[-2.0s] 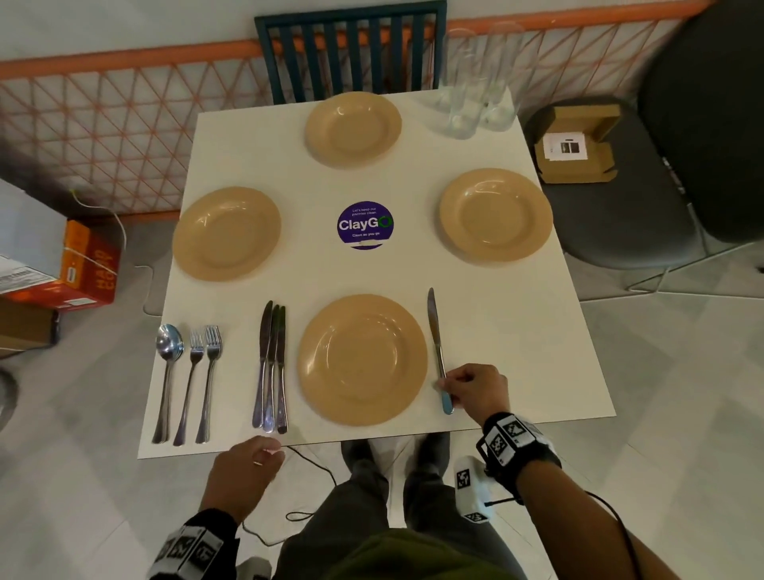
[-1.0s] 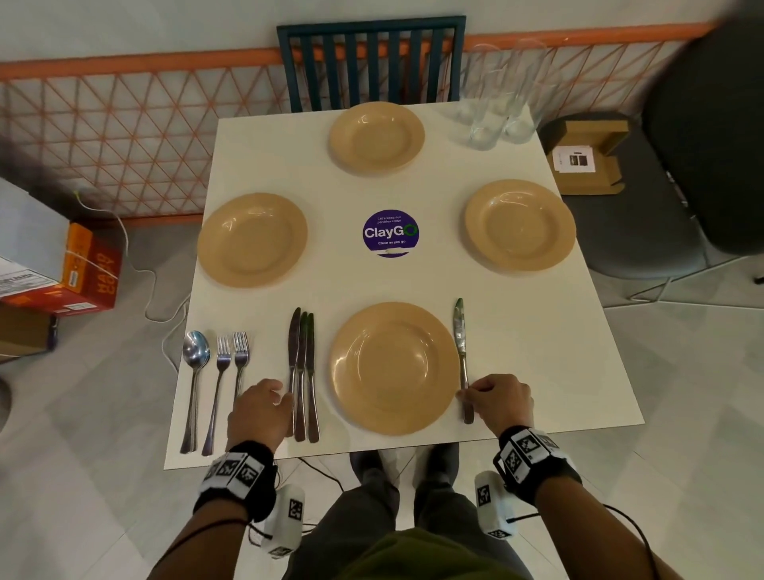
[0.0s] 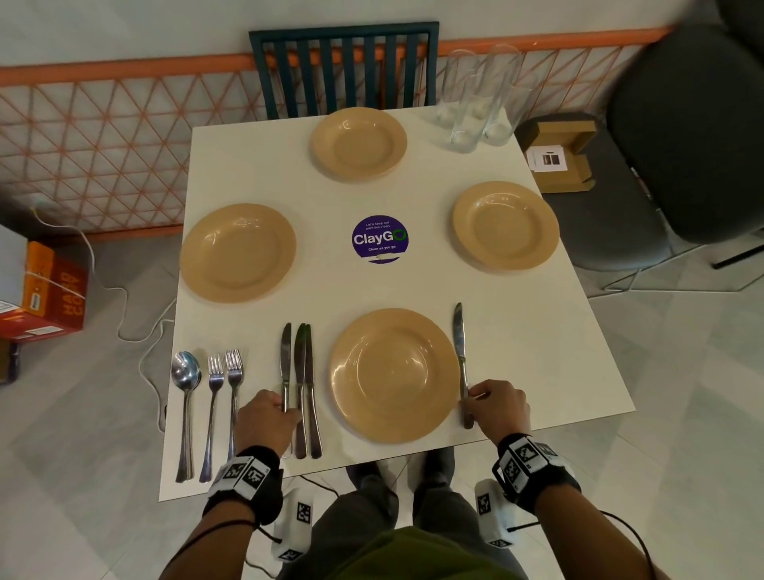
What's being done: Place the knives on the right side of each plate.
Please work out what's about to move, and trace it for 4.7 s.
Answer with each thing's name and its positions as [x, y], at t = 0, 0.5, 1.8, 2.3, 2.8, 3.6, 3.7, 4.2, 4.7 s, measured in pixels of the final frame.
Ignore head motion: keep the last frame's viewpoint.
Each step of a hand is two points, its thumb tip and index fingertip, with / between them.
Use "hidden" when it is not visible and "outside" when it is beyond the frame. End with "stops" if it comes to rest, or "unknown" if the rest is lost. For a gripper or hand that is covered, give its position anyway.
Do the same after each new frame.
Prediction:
silver table knife: [285, 386] [285, 386] [490, 208] hidden hidden hidden hidden hidden hidden
left hand: [294, 409]/[283, 403] [287, 410]/[285, 397] [390, 346]/[381, 342] unknown
right hand: [469, 402]/[465, 400] [471, 400]/[467, 397] [542, 220]/[525, 232] unknown

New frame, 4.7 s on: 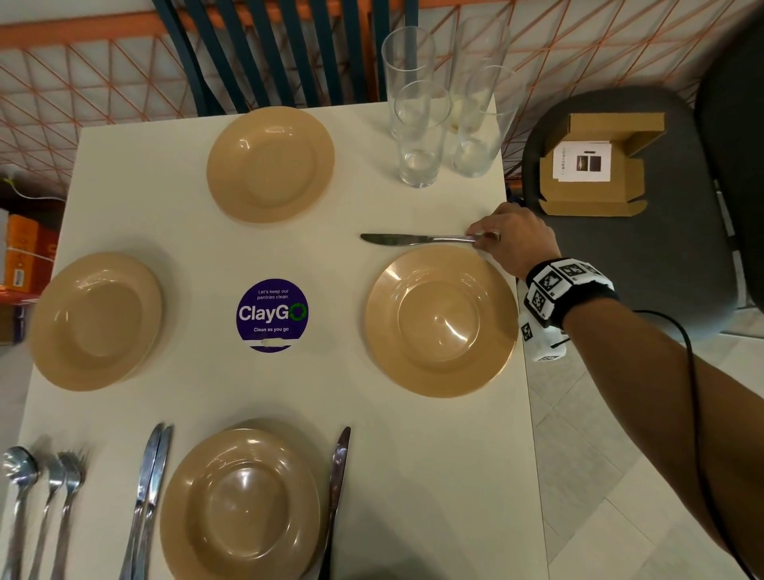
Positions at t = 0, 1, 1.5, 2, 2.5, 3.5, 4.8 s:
silver table knife: [141, 502] [141, 502] [94, 523] [32, 493] [45, 425] hidden hidden

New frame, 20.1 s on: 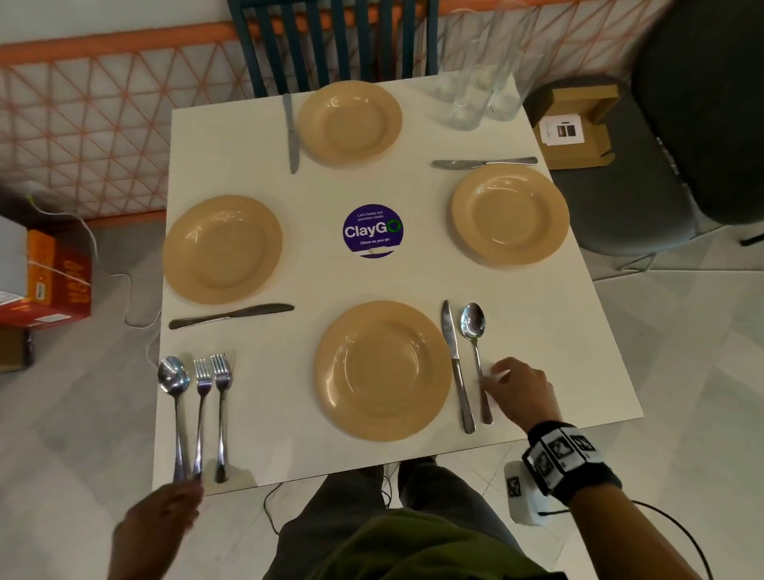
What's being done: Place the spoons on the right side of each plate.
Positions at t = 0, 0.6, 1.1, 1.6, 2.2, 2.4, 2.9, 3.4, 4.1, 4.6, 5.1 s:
silver spoon: [177, 415] hidden hidden hidden hidden hidden hidden hidden [415, 247] [409, 242] hidden

